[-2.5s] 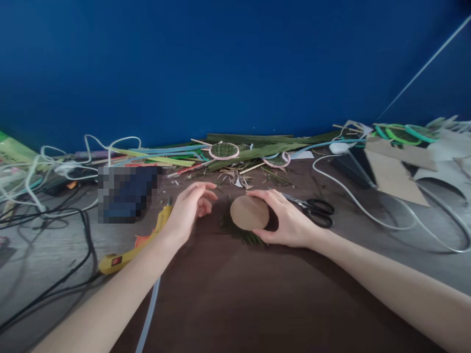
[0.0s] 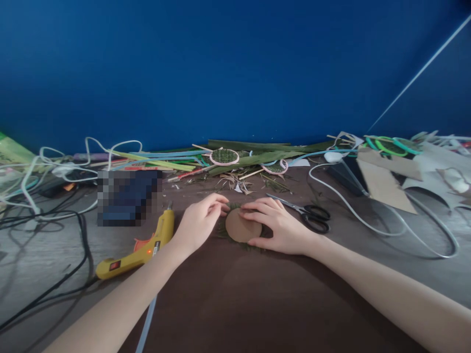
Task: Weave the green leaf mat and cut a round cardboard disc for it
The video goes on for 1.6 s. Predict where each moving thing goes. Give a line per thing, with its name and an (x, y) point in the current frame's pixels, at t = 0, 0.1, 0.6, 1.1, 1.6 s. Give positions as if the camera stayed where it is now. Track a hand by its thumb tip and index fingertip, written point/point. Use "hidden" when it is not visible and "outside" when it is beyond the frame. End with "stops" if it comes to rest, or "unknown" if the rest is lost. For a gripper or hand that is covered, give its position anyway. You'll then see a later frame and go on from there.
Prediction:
left hand: (219, 205)/(228, 205) (219, 205)/(227, 205) (222, 207)/(231, 207) (229, 216)/(240, 219) (232, 221)/(240, 227)
right hand: (250, 241)/(240, 218) (250, 241)/(240, 218) (252, 232)/(239, 218) stops

